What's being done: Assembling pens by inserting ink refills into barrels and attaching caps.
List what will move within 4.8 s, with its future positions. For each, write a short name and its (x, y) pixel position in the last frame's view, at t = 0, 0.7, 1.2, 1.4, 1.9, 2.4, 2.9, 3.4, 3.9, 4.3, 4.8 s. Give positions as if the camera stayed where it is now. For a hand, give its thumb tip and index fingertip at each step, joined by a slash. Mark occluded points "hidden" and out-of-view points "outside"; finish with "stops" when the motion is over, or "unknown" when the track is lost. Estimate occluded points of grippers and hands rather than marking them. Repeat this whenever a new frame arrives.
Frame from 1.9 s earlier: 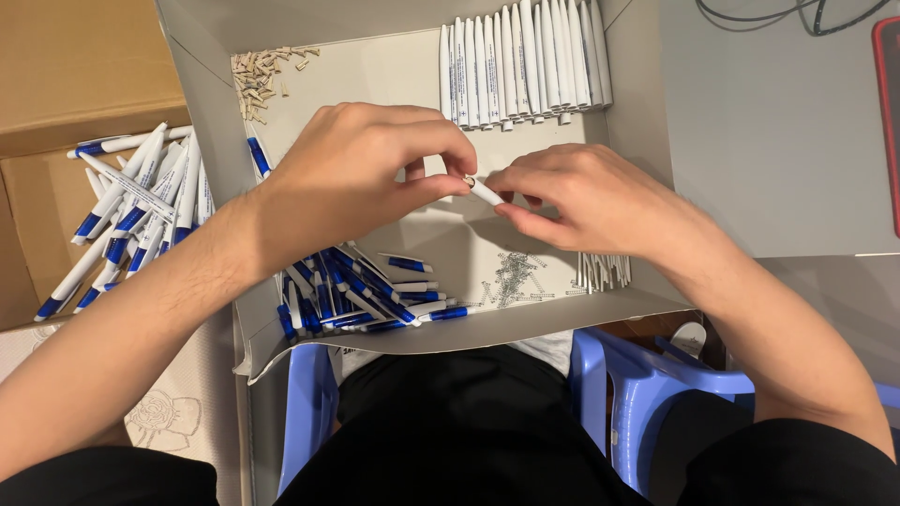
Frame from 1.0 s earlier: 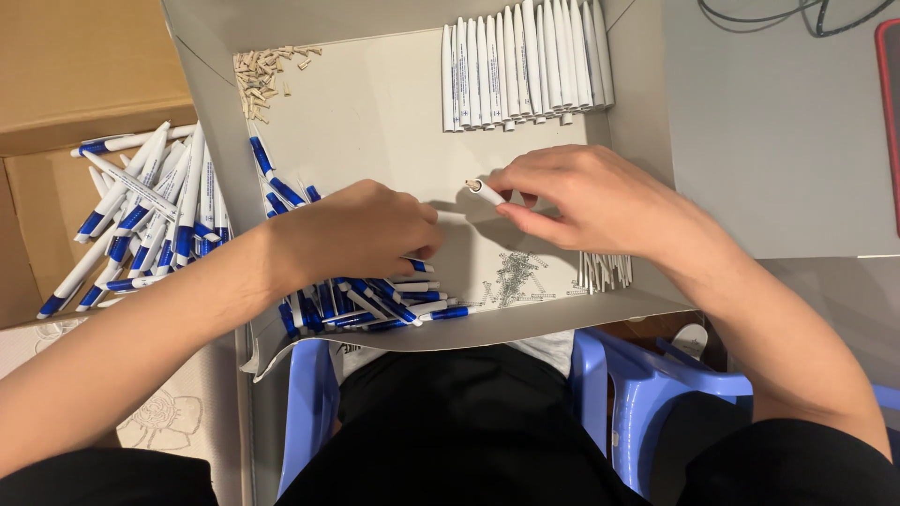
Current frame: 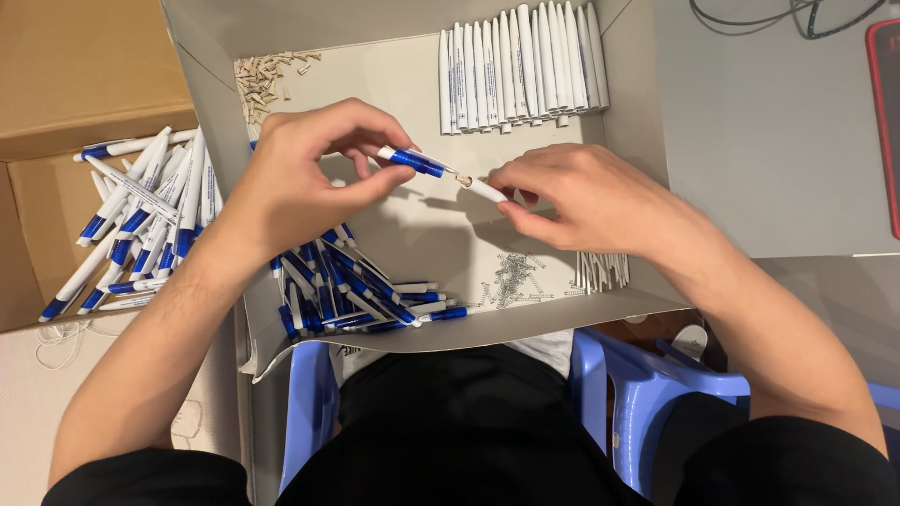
white pen barrel: (487, 190) (485, 192) (484, 192) (483, 193) (480, 178) (491, 178) (488, 172) (488, 168) (484, 171) stops
blue pen cap with white clip: (415, 162) (420, 169) (417, 165) (421, 172) (418, 180) (409, 185) (403, 188) stops
left hand: (407, 173)/(407, 150) (416, 181)/(427, 164) (414, 177)/(421, 161) (417, 186)/(425, 170) (414, 189)/(419, 178) (410, 204)/(417, 175) (410, 203)/(411, 183) (410, 200)/(406, 183) stops
right hand: (503, 205)/(501, 201) (502, 208)/(498, 202) (502, 207)/(498, 200) (501, 208)/(499, 202) (502, 181)/(479, 164) (506, 187)/(491, 176) (501, 178)/(490, 155) (506, 167)/(500, 156) (505, 169)/(502, 154) (503, 171)/(504, 165) (503, 170)/(503, 172)

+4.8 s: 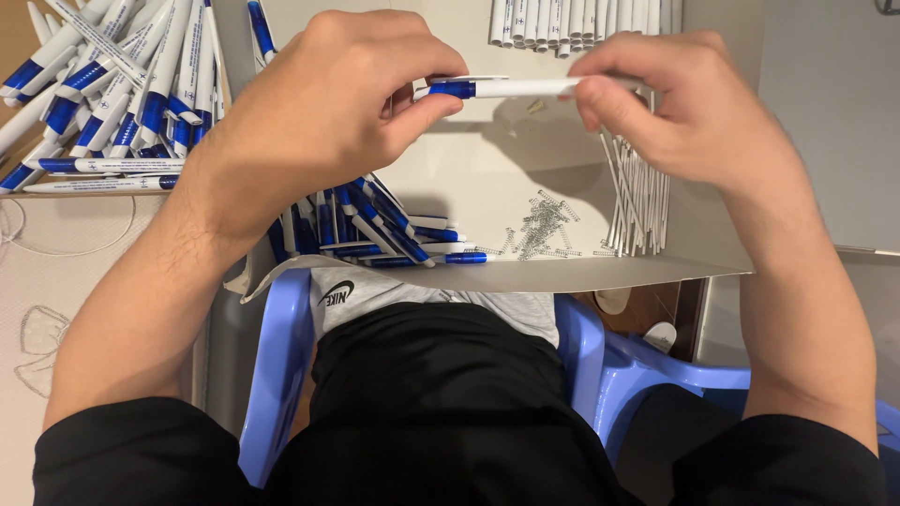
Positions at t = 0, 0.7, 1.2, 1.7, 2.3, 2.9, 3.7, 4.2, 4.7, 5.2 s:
white pen barrel: (551, 87) (556, 85) (552, 89) (554, 95) (554, 88) (545, 95) outside (69, 45) (75, 23) outside
blue pen cap with white clip: (450, 89) (455, 93) (451, 95) (453, 100) (453, 100) (453, 103) outside (62, 131) (120, 124) (135, 117)
thin white ink refill: hidden hidden hidden hidden hidden hidden hidden hidden (597, 146) (586, 115)
left hand: (458, 111)/(456, 88) (460, 110)/(460, 94) (457, 112)/(458, 99) (456, 118)/(463, 103) (458, 118)/(463, 101) (457, 117)/(471, 98) outside (72, 134)/(30, 109) (153, 149)/(85, 108) (390, 102)/(340, 129)
right hand: (577, 89)/(572, 94) (574, 98)/(568, 78) (572, 104)/(565, 105) (567, 109)/(557, 101) (571, 106)/(565, 95) (572, 107)/(573, 112) (589, 82)/(570, 98) (599, 144)/(622, 162) (617, 151)/(641, 178) (598, 136)/(605, 138)

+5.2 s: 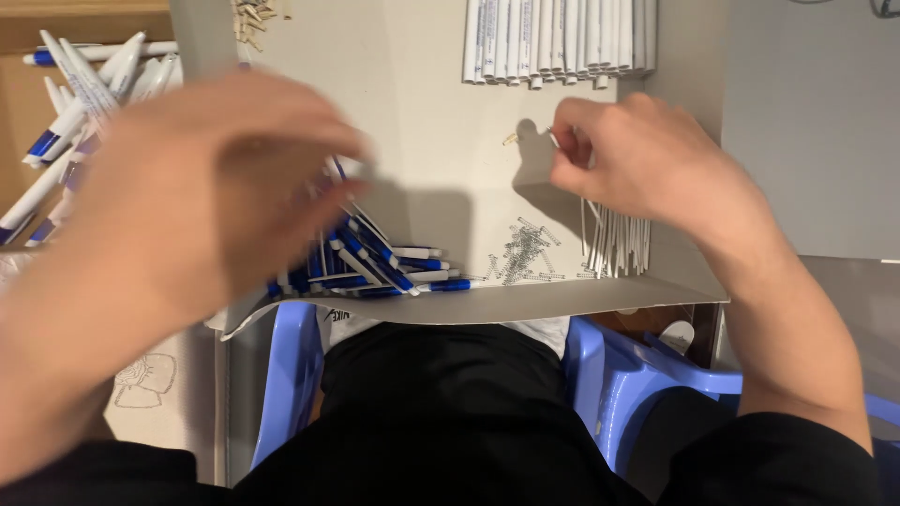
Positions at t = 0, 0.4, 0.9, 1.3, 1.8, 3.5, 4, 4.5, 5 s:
thin white ink refill: (554, 139) (546, 122) (542, 132) (547, 133) (542, 146) (587, 123) (594, 130) stops
small metal spring: hidden hidden hidden hidden (517, 153) (546, 119) (551, 132) (552, 125) (553, 124)
blue pen cap with white clip: hidden hidden hidden hidden hidden hidden hidden (349, 155) (362, 141)
left hand: (349, 154)/(303, 183) (492, 170)/(488, 199) (505, 214)/(512, 231) (511, 194)/(509, 205) (512, 149)/(506, 163) unknown
right hand: (566, 160)/(575, 160) (573, 133)/(564, 136) (571, 138)/(563, 148) (575, 140)/(566, 148) (564, 158)/(557, 155) (578, 131)/(571, 132) (585, 139)/(588, 148) (581, 133)/(574, 149) (577, 130)/(561, 150)

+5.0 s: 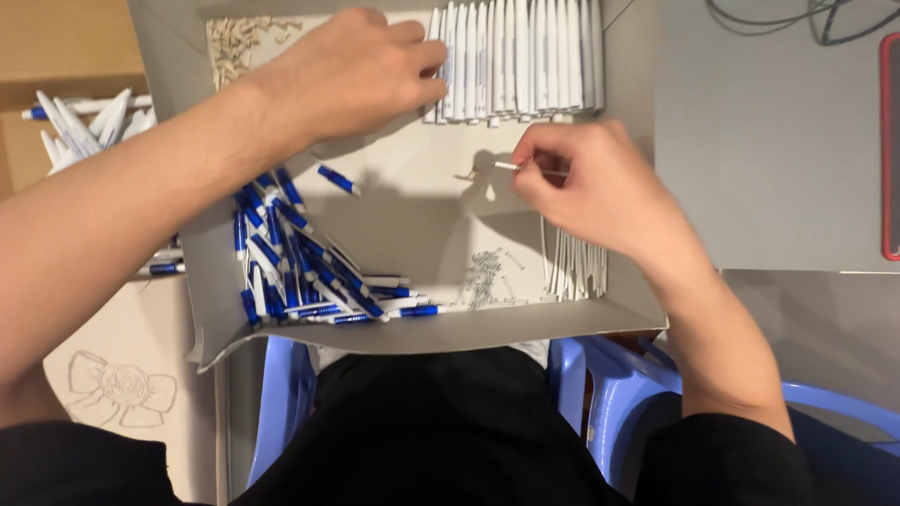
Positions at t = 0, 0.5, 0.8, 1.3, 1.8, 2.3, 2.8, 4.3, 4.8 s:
thin white ink refill: (541, 170) (516, 176) (494, 172) (493, 178) hidden hidden hidden hidden hidden
small metal spring: (506, 166) (481, 174) (468, 174) hidden hidden hidden hidden hidden hidden
white pen barrel: (433, 63) (424, 149) (428, 171) (436, 184) (458, 188) (466, 203) (493, 166) (483, 188) (478, 202)
small beige plunger piece: (474, 174) (474, 174) hidden hidden hidden hidden hidden (445, 144) (438, 187)
left hand: (399, 96)/(408, 93) (424, 154)/(415, 151) (422, 174)/(421, 166) (438, 191)/(437, 178) (442, 207)/(437, 194) (450, 227)/(446, 200) (434, 201)/(461, 200) (432, 144)/(441, 144) (440, 173)/(448, 176)
right hand: (528, 171)/(515, 188) (507, 179)/(492, 186) (496, 176)/(481, 179) (491, 181)/(456, 166) (467, 220)/(457, 190) (468, 214)/(470, 210) (488, 193)/(495, 187) (499, 214)/(496, 208) (491, 223)/(483, 214)

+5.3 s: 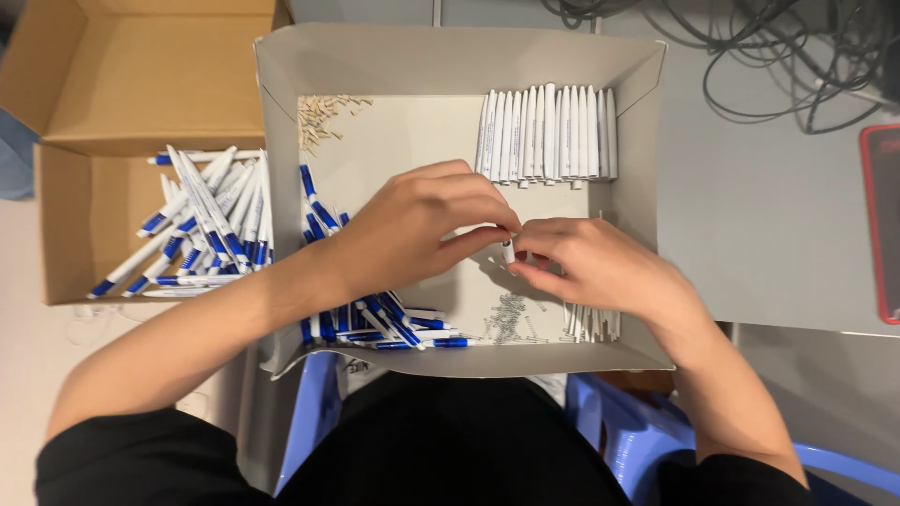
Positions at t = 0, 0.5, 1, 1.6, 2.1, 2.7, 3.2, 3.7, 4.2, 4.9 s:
blue pen cap with white clip: hidden hidden hidden hidden (406, 233) (457, 192) (498, 225) (501, 234) (503, 245) (501, 241)
small beige plunger piece: (509, 236) (516, 244) (520, 252) (524, 261) (508, 254) (497, 241) (501, 242) hidden hidden hidden
left hand: (504, 232)/(517, 231) (512, 242)/(519, 241) (511, 251)/(515, 255) (517, 264)/(530, 257) (426, 222)/(432, 204) (454, 205)/(461, 193) (477, 226)/(505, 209) (477, 230)/(509, 223) (497, 245)/(518, 231) (515, 252)/(540, 244)

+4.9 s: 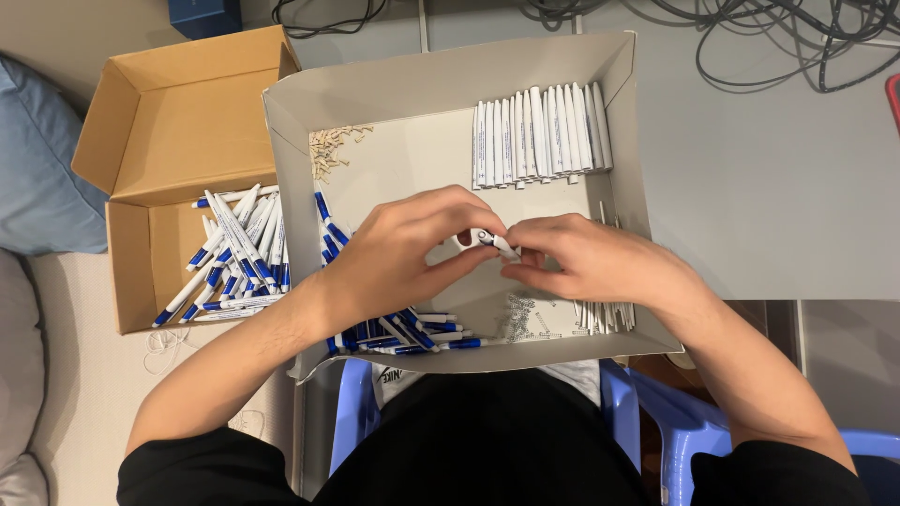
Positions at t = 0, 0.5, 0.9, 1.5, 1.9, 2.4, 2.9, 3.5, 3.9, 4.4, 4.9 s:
blue pen cap with white clip: (484, 238) (493, 249) (470, 235) (460, 236) (463, 233) (461, 233) (463, 232) (463, 234) (458, 230) stops
white pen barrel: (506, 250) (508, 250) (501, 235) (505, 228) (514, 229) (515, 230) (514, 231) (506, 232) (514, 228) (503, 225) (504, 228)
left hand: (490, 245)/(508, 234) (498, 253)/(516, 243) (483, 242)/(499, 228) (463, 239)/(477, 232) (464, 239)/(473, 229) (465, 237)/(475, 229) (466, 236)/(477, 227) (462, 236)/(479, 230) (467, 246)/(469, 223) (468, 247)/(479, 219) (463, 234)/(474, 225)
right hand: (519, 269)/(507, 268) (512, 259)/(497, 254) (514, 237)/(499, 246) (513, 233)/(505, 228) (513, 239)/(511, 226) (514, 238)/(511, 227) (512, 239)/(511, 233) (515, 232)/(512, 234) (516, 238)/(510, 227) stops

